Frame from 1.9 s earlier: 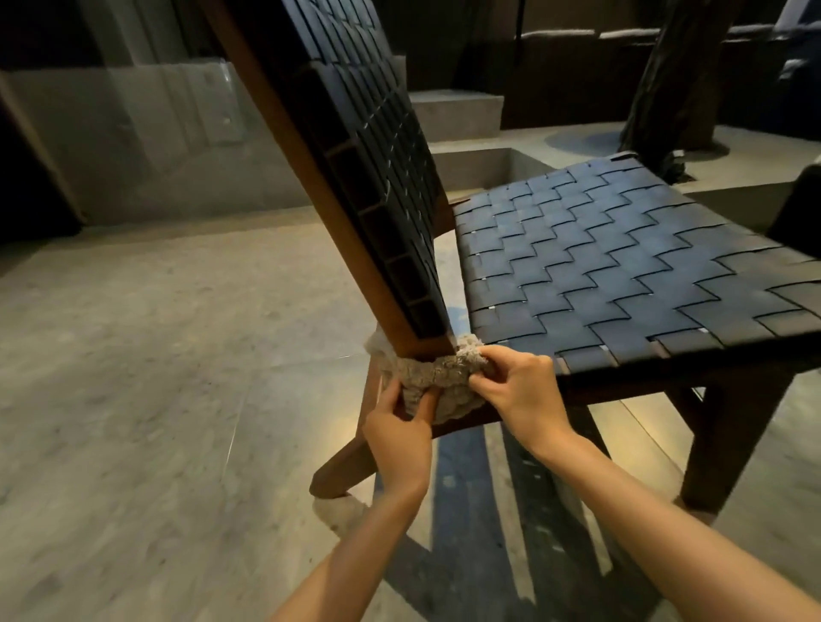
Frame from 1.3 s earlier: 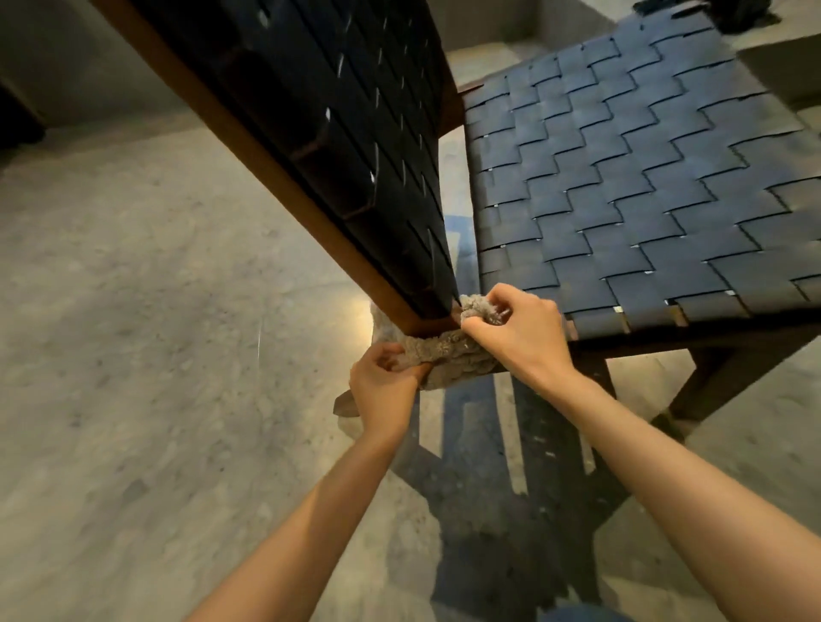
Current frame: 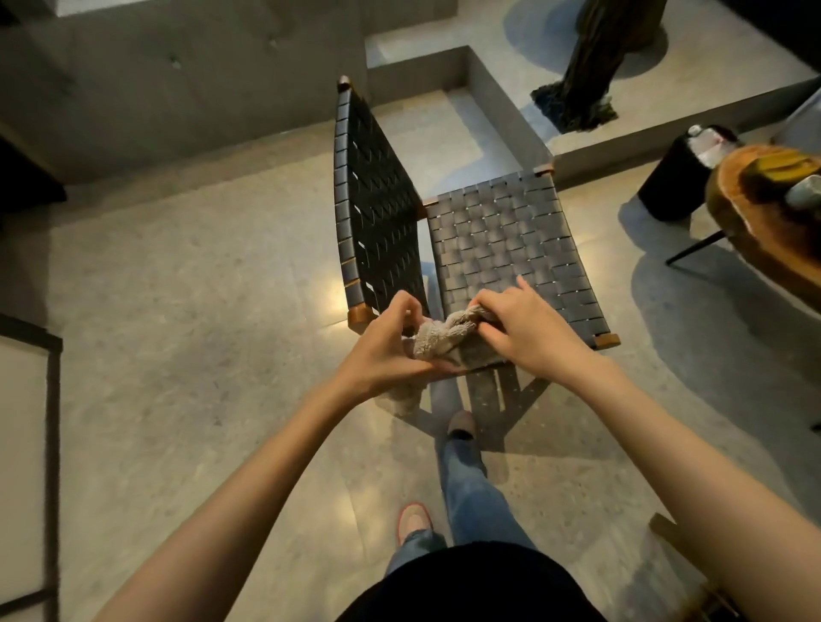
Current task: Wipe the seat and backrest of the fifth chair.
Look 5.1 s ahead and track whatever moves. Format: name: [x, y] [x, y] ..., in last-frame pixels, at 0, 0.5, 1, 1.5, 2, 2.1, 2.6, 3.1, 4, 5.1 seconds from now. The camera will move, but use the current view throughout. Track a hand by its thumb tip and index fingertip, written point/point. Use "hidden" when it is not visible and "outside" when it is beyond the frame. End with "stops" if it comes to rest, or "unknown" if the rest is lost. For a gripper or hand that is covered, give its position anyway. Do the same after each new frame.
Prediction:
gray fluffy cleaning cloth: [445, 336] [441, 258] [421, 255] [399, 262] [392, 295] [404, 308] [390, 289] [426, 325] [415, 296] [409, 281]
left hand: [459, 367]/[433, 321] [424, 242]/[417, 246] [385, 229]/[403, 235] [351, 228]/[358, 226] [366, 232]/[350, 202] [364, 232]/[346, 201] [359, 230]/[346, 204] [358, 232]/[344, 205] [354, 227]/[345, 207] [353, 227]/[343, 207]
right hand: [475, 323]/[469, 318] [463, 235]/[459, 231] [428, 262]/[431, 233] [395, 279]/[403, 244] [395, 286]/[400, 284] [408, 299]/[412, 298] [387, 282]/[400, 282] [425, 312]/[430, 325] [416, 286]/[419, 299] [409, 272]/[409, 282]

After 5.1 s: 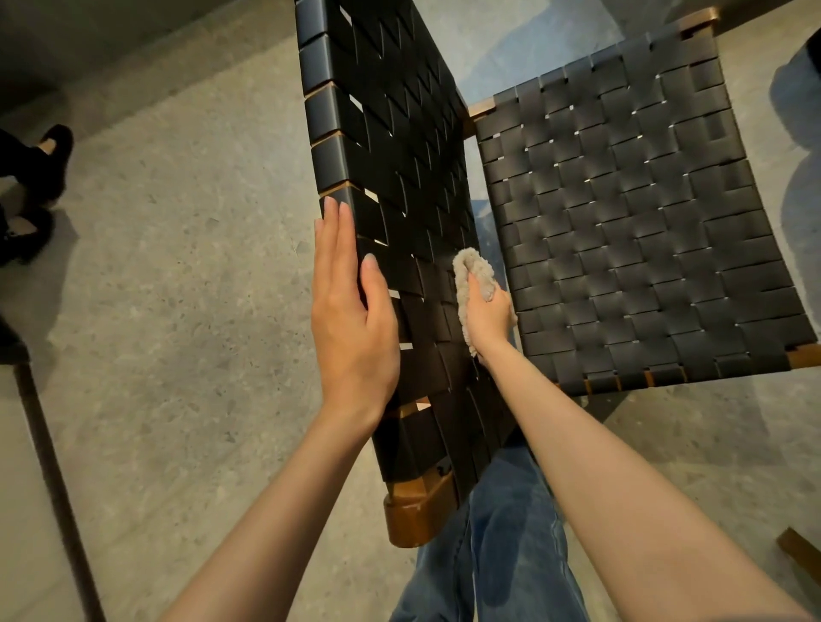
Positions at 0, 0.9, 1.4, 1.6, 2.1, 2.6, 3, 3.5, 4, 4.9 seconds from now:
gray fluffy cleaning cloth: [472, 287] [495, 367] [413, 313] [378, 225] [442, 212] [408, 154] [469, 238] [359, 66] [464, 207] [393, 54]
left hand: [368, 258]/[338, 204] [369, 259]/[338, 204] [344, 253]/[339, 203] [313, 207]/[309, 155] [337, 101]/[297, 63] [338, 101]/[303, 55] [342, 106]/[307, 54] [320, 78]/[300, 40] [340, 75]/[305, 22] outside
right hand: [473, 275]/[471, 284] [496, 349]/[492, 358] [391, 300]/[412, 279] [355, 200]/[389, 187] [443, 201]/[455, 203] [391, 157]/[405, 116] [466, 229]/[476, 221] [357, 68]/[366, 24] [461, 185]/[471, 188] [393, 48]/[404, 30]

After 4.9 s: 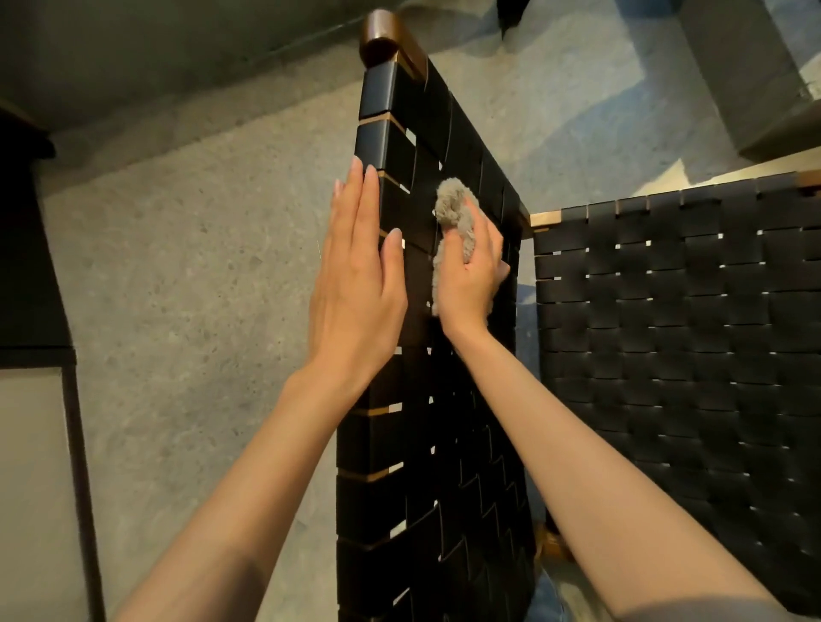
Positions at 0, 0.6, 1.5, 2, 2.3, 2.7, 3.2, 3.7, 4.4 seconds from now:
gray fluffy cleaning cloth: [453, 231] [498, 284] [499, 236] [428, 238] [431, 389] [428, 620] outside outside outside
left hand: [391, 230]/[364, 164] [388, 223]/[366, 158] [386, 221]/[372, 156] [384, 235]/[360, 172] [379, 394]/[347, 326] outside/[350, 547] outside outside outside
right hand: [453, 230]/[470, 204] [500, 276]/[511, 267] [505, 229]/[516, 223] [429, 233]/[443, 198] [433, 384]/[445, 344] [426, 621]/[442, 563] outside/[447, 621] outside outside

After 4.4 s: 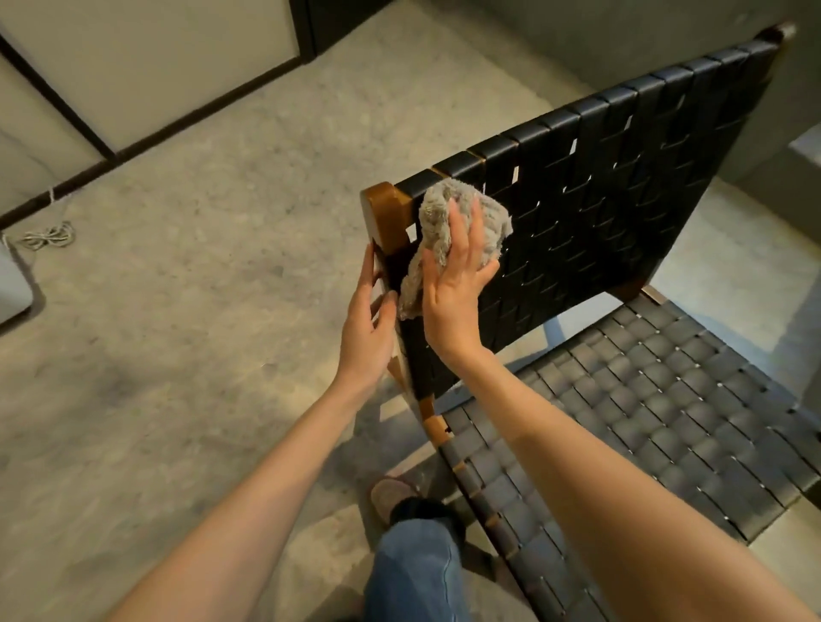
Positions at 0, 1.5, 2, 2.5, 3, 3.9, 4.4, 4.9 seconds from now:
gray fluffy cleaning cloth: [452, 237] [494, 343] [574, 287] [529, 293] [465, 315] [543, 216] [455, 210] [419, 338]
left hand: [397, 292]/[378, 240] [445, 338]/[455, 318] [459, 338]/[472, 316] [446, 330]/[459, 308] [428, 325]/[437, 294] [413, 319]/[409, 280] [412, 322]/[395, 283] [381, 356]/[385, 325]
right hand: [432, 244]/[454, 200] [483, 345]/[498, 328] [578, 291]/[596, 283] [524, 292]/[543, 275] [452, 311]/[468, 289] [543, 215]/[568, 195] [447, 215]/[467, 175] [409, 346]/[398, 327]

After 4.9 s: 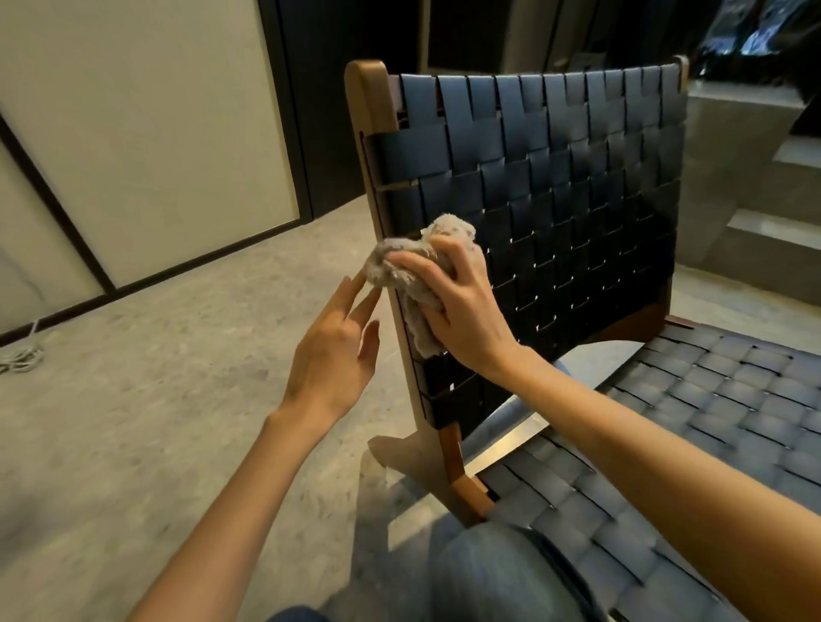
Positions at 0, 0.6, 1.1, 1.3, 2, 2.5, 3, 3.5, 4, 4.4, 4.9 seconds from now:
gray fluffy cleaning cloth: [423, 272] [439, 338] [449, 426] [408, 416] [402, 164] [409, 260] [441, 408] [452, 472] [429, 480] [321, 453] [212, 315]
left hand: [377, 320]/[379, 277] [393, 325]/[385, 301] [436, 448]/[422, 406] [368, 398]/[368, 379] [378, 125]/[329, 74] [395, 230]/[359, 189] [445, 399]/[401, 361] [458, 480]/[410, 436] [418, 481]/[403, 453] [319, 449]/[300, 426] [219, 318]/[184, 293]
right hand: [412, 290]/[395, 255] [418, 368]/[411, 338] [452, 449]/[448, 393] [439, 395]/[431, 374] [450, 135]/[454, 134] [443, 253]/[443, 249] [473, 400]/[472, 395] [482, 464]/[484, 463] [456, 452]/[453, 448] [343, 441]/[341, 437] [256, 285]/[246, 280]

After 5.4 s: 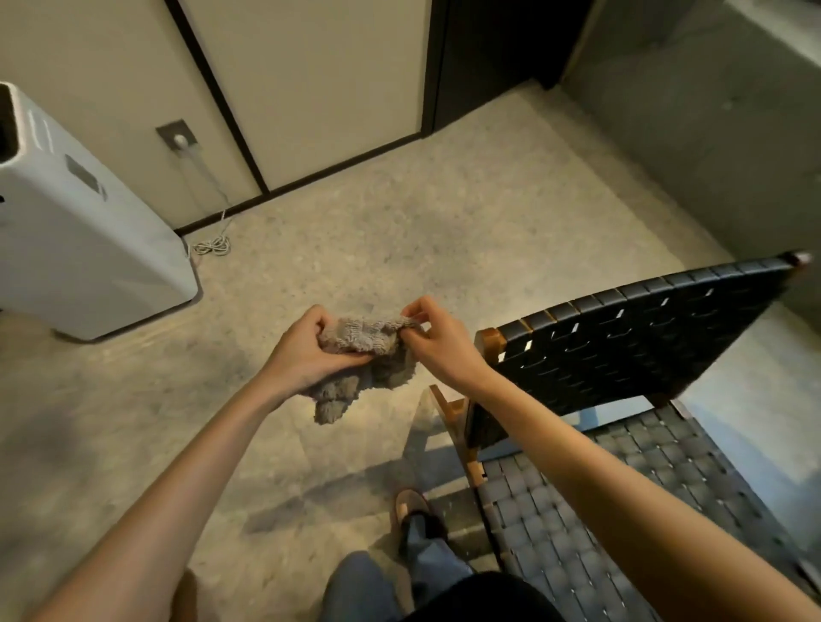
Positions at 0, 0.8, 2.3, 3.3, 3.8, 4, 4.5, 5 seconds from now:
gray fluffy cleaning cloth: [364, 357] [386, 184] [726, 137] [760, 274] [763, 262] [754, 262] [700, 272] [536, 320]
left hand: [371, 358]/[337, 336] [362, 164]/[370, 156] [778, 123]/[776, 128] [801, 270]/[816, 283] [792, 265]/[806, 284] [782, 263]/[785, 284] [708, 269]/[715, 308] [531, 325]/[552, 357]
right hand: [400, 324]/[400, 317] [434, 181]/[436, 184] [731, 148]/[722, 155] [755, 306]/[750, 311] [756, 279]/[755, 281] [738, 284]/[740, 286] [665, 301]/[672, 299] [493, 349]/[495, 355]

